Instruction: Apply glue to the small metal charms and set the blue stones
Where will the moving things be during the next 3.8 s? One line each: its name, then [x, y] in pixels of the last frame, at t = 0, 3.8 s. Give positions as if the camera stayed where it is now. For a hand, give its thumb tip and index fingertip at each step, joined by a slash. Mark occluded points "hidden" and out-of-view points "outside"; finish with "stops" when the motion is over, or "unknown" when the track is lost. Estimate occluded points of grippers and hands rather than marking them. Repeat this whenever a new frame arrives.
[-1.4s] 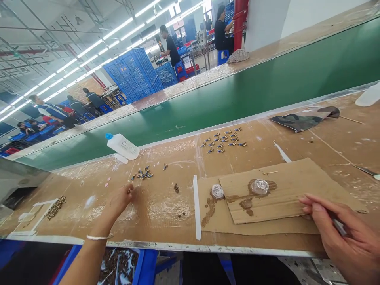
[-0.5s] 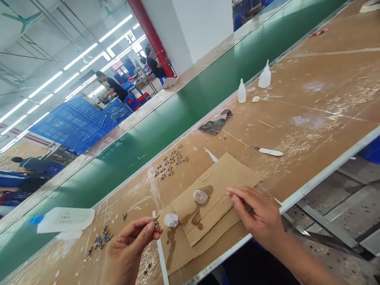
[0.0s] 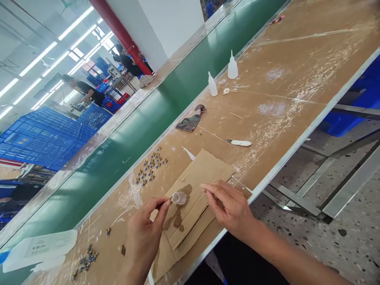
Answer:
small metal charm: [171, 199] outside
left hand: [169, 202]/[170, 205] outside

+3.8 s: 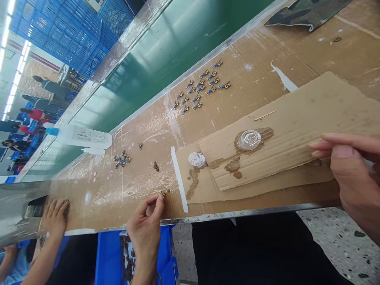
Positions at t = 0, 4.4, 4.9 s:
small metal charm: [163, 195] [156, 192] [171, 184]
left hand: [163, 197]/[159, 197] [151, 197]/[153, 194] [167, 192]/[166, 185]

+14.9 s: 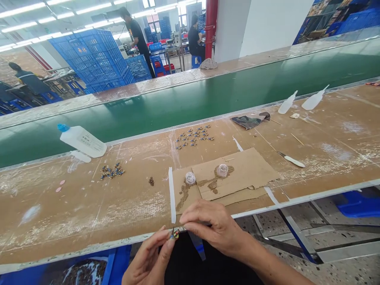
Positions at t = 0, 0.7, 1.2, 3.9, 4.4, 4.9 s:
small metal charm: hidden [169, 233] [171, 226] [149, 180] hidden hidden
right hand: [185, 227]/[180, 228] [175, 238]/[170, 236] [182, 233]/[177, 232] [253, 180]/[253, 174] stops

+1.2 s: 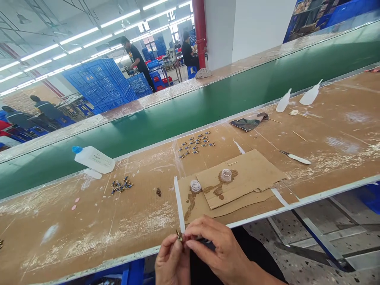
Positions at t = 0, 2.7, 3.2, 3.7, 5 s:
small metal charm: [180, 236] [157, 191] hidden hidden hidden
left hand: [179, 245]/[173, 239] [156, 192]/[160, 194] [161, 209]/[166, 206] [160, 223]/[164, 213] [157, 210]/[160, 203]
right hand: [191, 242]/[185, 241] [259, 183]/[258, 177] [258, 180]/[257, 174] stops

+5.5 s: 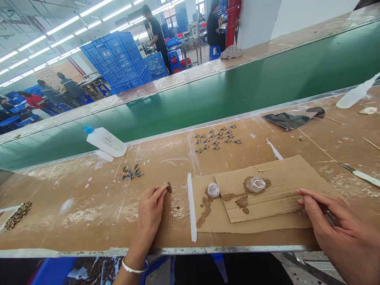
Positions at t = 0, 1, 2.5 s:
small metal charm: [168, 187] [174, 212] hidden
left hand: [165, 190]/[168, 187] [171, 213]/[175, 213] [176, 213]/[181, 206]

